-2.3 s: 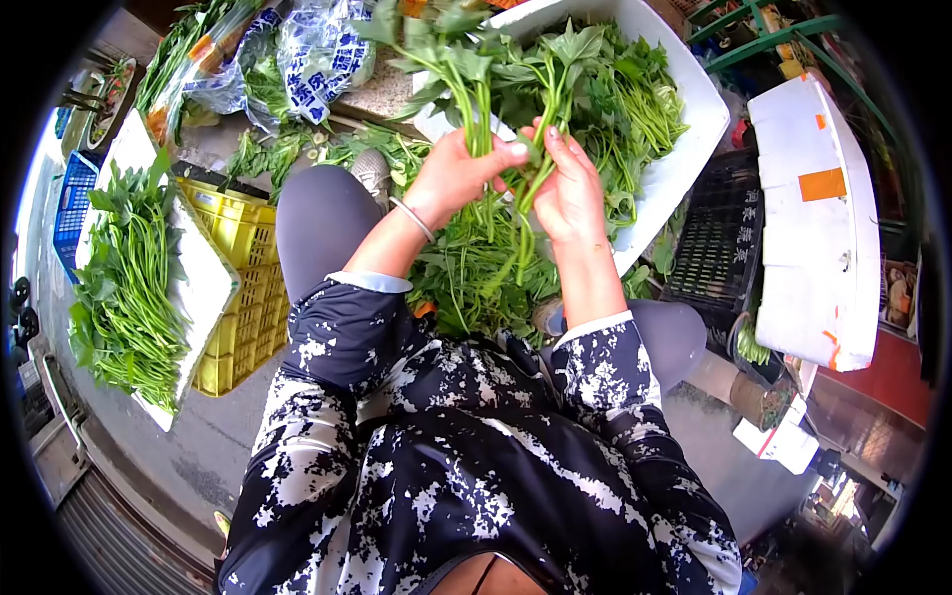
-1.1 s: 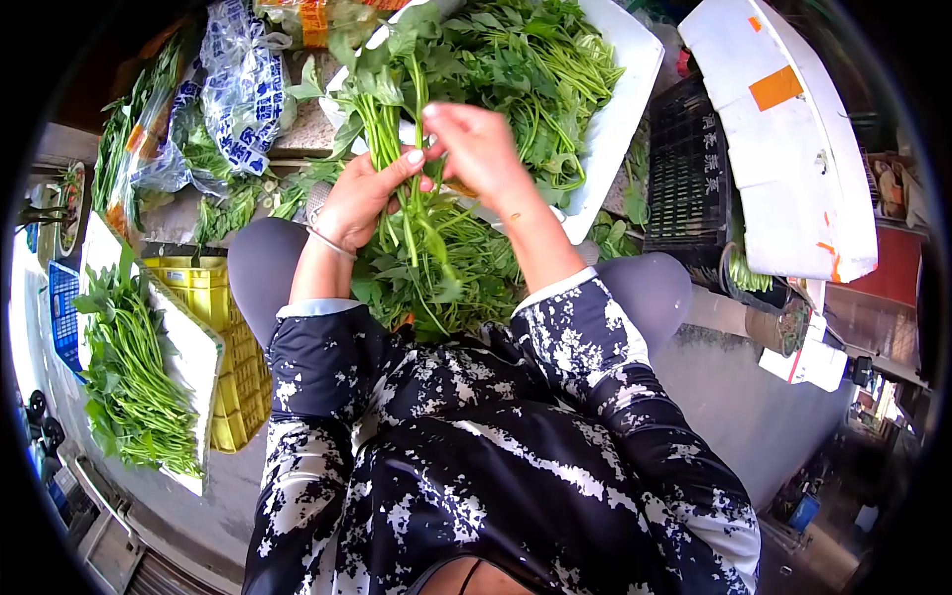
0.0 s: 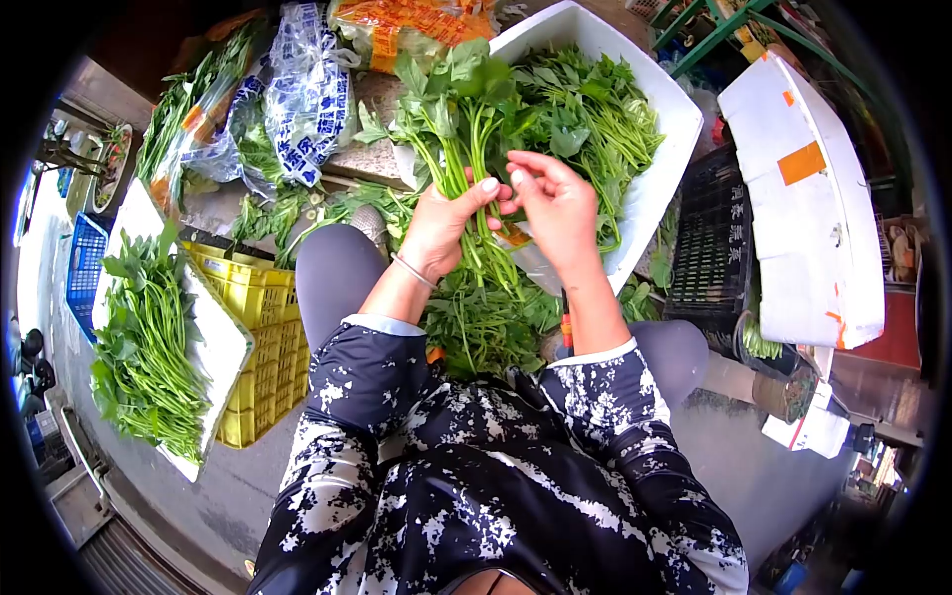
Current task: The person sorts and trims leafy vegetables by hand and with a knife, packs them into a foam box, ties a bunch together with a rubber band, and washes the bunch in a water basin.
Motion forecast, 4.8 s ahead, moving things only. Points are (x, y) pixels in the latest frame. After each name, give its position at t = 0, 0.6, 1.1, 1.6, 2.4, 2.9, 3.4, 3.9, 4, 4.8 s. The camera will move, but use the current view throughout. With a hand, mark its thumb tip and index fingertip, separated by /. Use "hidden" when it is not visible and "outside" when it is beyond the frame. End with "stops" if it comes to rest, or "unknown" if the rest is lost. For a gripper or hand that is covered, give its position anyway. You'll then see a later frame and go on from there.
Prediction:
bunch of leafy green stems: (458, 156) (464, 152) (423, 136) (396, 142) (443, 153) (436, 150) (472, 175) (451, 164) (452, 165) (449, 176)
left hand: (495, 181)/(497, 175) (495, 187)/(496, 176) (433, 175)/(440, 170) (402, 149)/(416, 133) (488, 171)/(480, 161) (481, 167)/(474, 161) (513, 212)/(509, 208) (495, 181)/(489, 177) (495, 187)/(488, 178) (502, 210)/(497, 202)
right hand: (517, 173)/(512, 158) (509, 173)/(509, 174) (535, 319)/(531, 298) (620, 216)/(626, 223) (559, 223)/(566, 217) (508, 257)/(520, 247) (532, 189)/(535, 192) (506, 236)/(521, 232) (494, 243)/(511, 239) (528, 269)/(521, 277)

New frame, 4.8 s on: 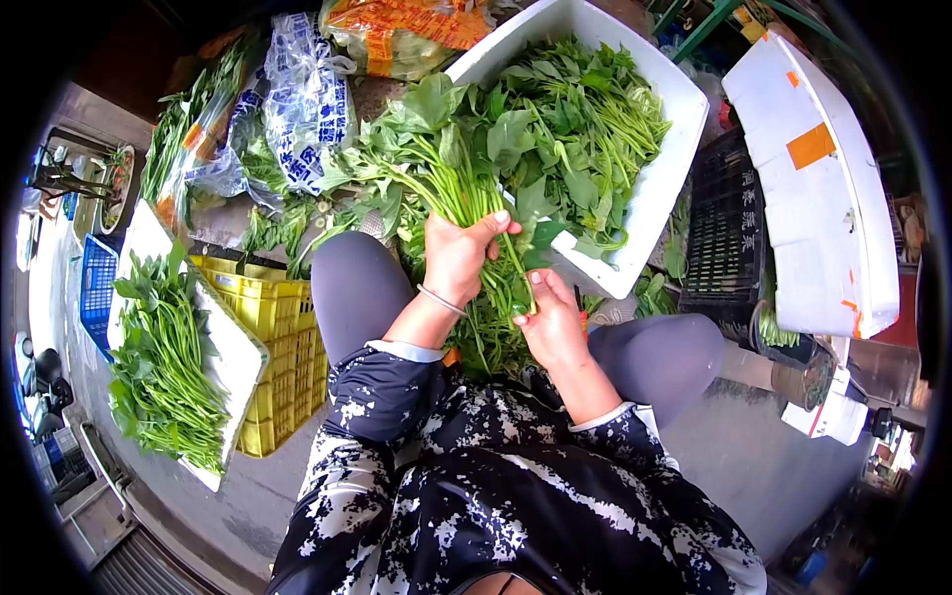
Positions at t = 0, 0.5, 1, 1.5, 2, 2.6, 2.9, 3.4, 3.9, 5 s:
bunch of leafy green stems: (451, 181) (395, 144) (437, 155) (408, 158) (368, 177) (406, 166) (433, 167) (380, 169) (407, 173) (364, 167)
left hand: (506, 213)/(500, 205) (453, 166)/(451, 162) (490, 182)/(494, 178) (434, 164)/(446, 175) (385, 162)/(398, 154) (450, 160)/(456, 160) (494, 176)/(479, 166) (436, 163)/(431, 161) (449, 172)/(456, 167) (421, 162)/(427, 155)
right hand: (536, 270)/(530, 279) (507, 332)/(501, 336) (497, 180)/(499, 177) (533, 229)/(522, 237) (584, 191)/(577, 186) (591, 153)/(601, 148) (521, 191)/(517, 173) (549, 225)/(553, 213) (509, 236)/(513, 221) (603, 184)/(604, 168)

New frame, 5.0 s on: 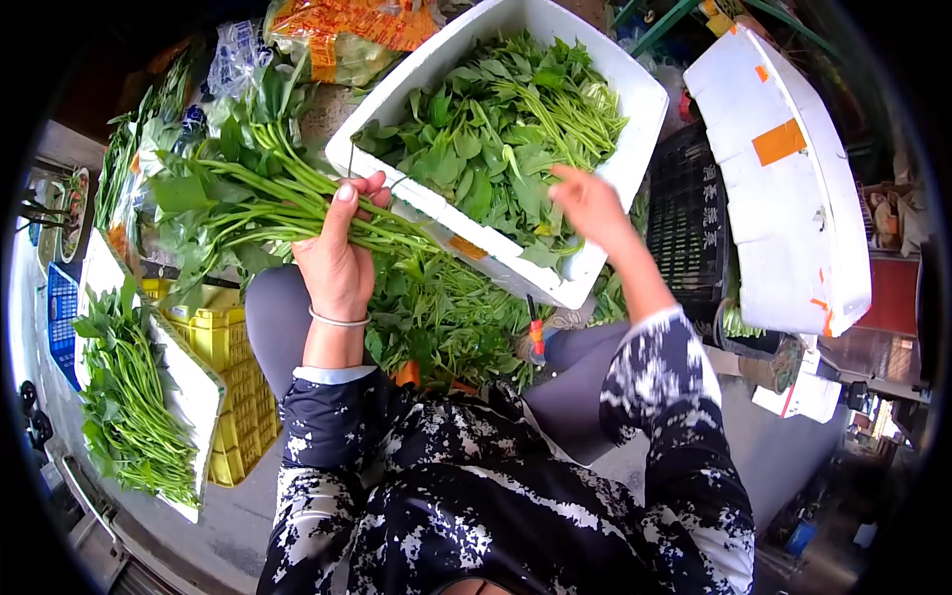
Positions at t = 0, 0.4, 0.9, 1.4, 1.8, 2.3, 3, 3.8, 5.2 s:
bunch of leafy green stems: (290, 201) (299, 176) (341, 185) (368, 195) (433, 201) (426, 219) (426, 215) (321, 158) (321, 89)
left hand: (349, 190)/(357, 180) (352, 172)/(368, 166) (388, 184)/(387, 169) (425, 212)/(423, 204) (488, 216)/(490, 209) (490, 241)/(489, 233) (492, 232)/(489, 226) (371, 175)/(358, 150) (358, 89)/(357, 70)
right hand: (553, 192)/(554, 174) (548, 139)/(565, 127) (582, 200)/(597, 185) (560, 229)/(570, 214) (586, 242)/(591, 238) (589, 229)/(587, 216) (597, 236)/(593, 228) (569, 262)/(584, 266) (573, 131)/(581, 114)

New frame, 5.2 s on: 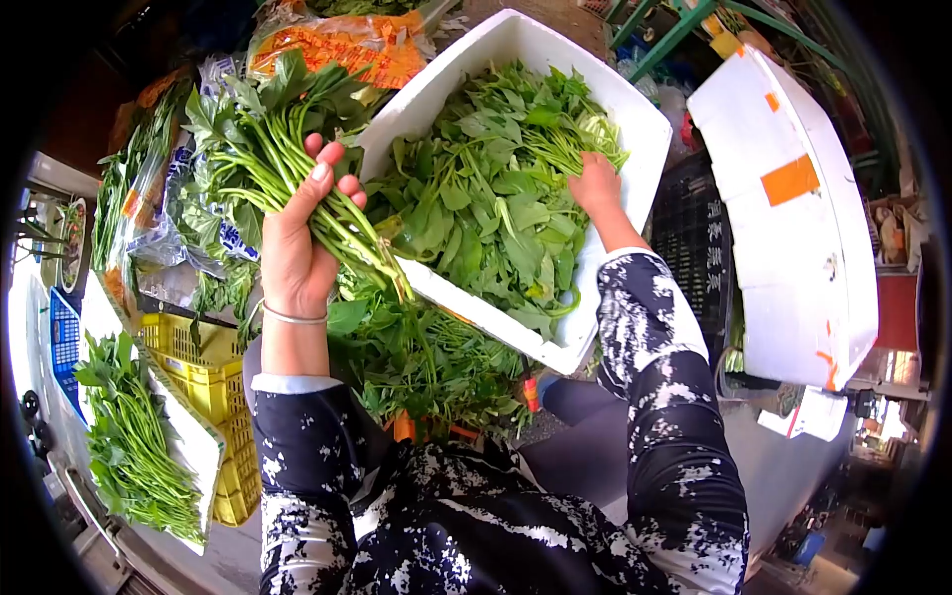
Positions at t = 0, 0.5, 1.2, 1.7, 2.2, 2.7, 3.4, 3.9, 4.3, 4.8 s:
bunch of leafy green stems: (280, 171) (267, 164) (250, 183) (249, 198) (272, 213) (294, 208) (291, 217) (285, 215) (281, 217) (270, 217)
large handful of leafy greens: (558, 134) (549, 122) (623, 87) (582, 195) (549, 252) (557, 255) (557, 255) (542, 235) (540, 248) (549, 269)
bright green leafy sprig: hidden hidden hidden hidden hidden hidden hidden hidden (542, 214) (475, 274)
left hand: (318, 170)/(319, 142) (299, 171)/(303, 145) (277, 179)/(283, 150) (279, 192)/(280, 167) (298, 200)/(297, 178) (327, 206)/(330, 182) (322, 210)/(327, 186) (315, 209)/(318, 186) (310, 212)/(311, 190) (309, 210)/(311, 189)
right hand: (570, 174)/(579, 153) (562, 166)/(587, 141) (648, 125)/(651, 116) (628, 241)/(606, 240) (581, 294)/(593, 291) (601, 259)/(598, 264) (536, 292)/(553, 280) (547, 268)/(551, 258) (567, 299)/(578, 276) (528, 328)/(543, 310)

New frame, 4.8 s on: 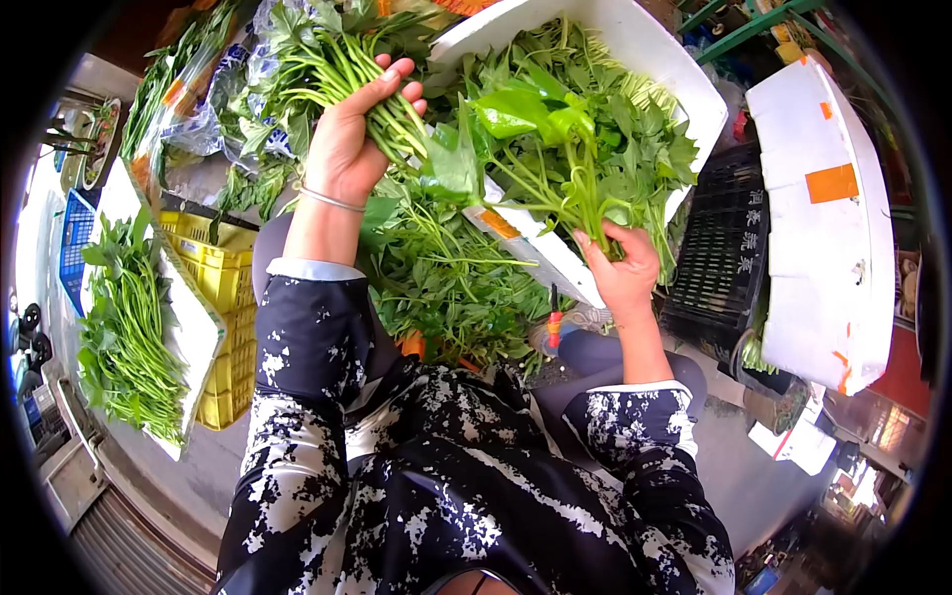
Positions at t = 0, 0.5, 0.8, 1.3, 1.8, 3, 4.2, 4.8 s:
bunch of leafy green stems: (345, 77) (321, 82) (320, 88) (342, 86) stops
large handful of leafy greens: (617, 164) (617, 164) (617, 164) (628, 167) (709, 160) (681, 177) (653, 166) (554, 189)
bright green leafy sprig: (550, 156) (456, 206) (434, 236) (434, 236) hidden hidden hidden hidden
left hand: (389, 76)/(393, 61) (356, 74)/(354, 59) (351, 75)/(353, 60) (371, 76)/(373, 59) (371, 77)/(376, 61) (377, 79)/(378, 64) (370, 79)/(371, 64) (379, 80)/(384, 63)
right hand: (579, 240)/(598, 224) (493, 281)/(502, 269) (557, 216)/(571, 229) (616, 203)/(637, 210) (703, 219)/(679, 197) (659, 208)/(662, 199) (650, 224)/(663, 197) (602, 239)/(596, 224)

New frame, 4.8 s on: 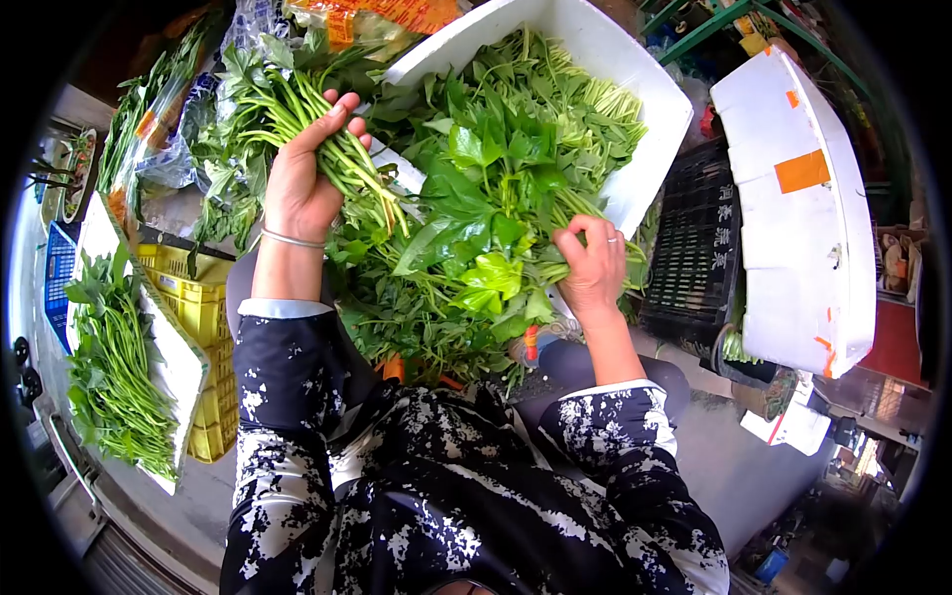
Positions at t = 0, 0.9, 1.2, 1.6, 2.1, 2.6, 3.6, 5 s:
large handful of leafy greens: (513, 208) (540, 192) (588, 196) (565, 192) (561, 188) (689, 153) (907, 239) hidden
left hand: (336, 112)/(341, 93) (335, 113)/(342, 96) (331, 113)/(337, 98) (341, 113)/(344, 98) (346, 115)/(352, 101) (339, 115)/(347, 95) (342, 106)/(351, 91) (267, 108)/(279, 95)
right hand: (568, 251)/(560, 237) (568, 241)/(588, 207) (590, 218)/(606, 217) (538, 244)/(592, 214) (544, 252)/(587, 215) (679, 236)/(658, 215) (889, 304)/(882, 257) (389, 325)/(413, 266)

